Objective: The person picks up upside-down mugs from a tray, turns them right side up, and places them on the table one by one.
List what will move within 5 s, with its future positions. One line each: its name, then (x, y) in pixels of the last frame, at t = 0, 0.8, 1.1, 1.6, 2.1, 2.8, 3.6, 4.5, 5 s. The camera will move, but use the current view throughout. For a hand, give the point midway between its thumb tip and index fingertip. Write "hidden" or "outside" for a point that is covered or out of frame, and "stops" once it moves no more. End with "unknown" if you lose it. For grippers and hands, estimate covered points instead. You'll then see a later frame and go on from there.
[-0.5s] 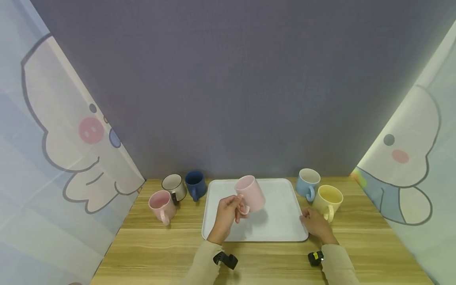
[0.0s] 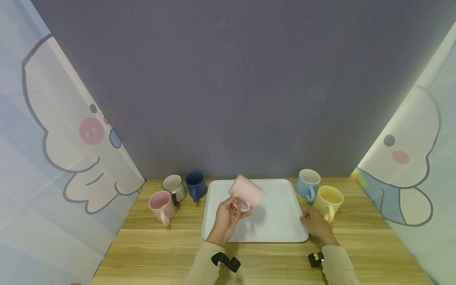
light pink mug: (246, 192) (244, 193) (243, 191) (245, 190) (247, 190) (250, 190) (255, 188) (298, 199) (310, 205)
left hand: (235, 203) (233, 205) (234, 205) (237, 204) (241, 204) (244, 208) (252, 211) (204, 219) (202, 219)
right hand: (306, 222) (306, 222) (306, 222) (288, 213) (262, 207) (263, 207) (271, 207) (310, 219) (321, 224)

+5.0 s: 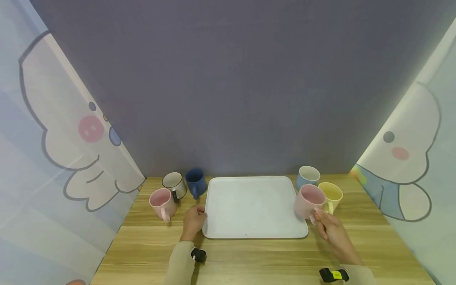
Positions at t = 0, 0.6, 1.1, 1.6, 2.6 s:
light pink mug: (310, 202) (315, 205) (318, 209) (319, 212) hidden
right hand: (321, 220) (329, 223) (334, 227) (333, 231) unknown

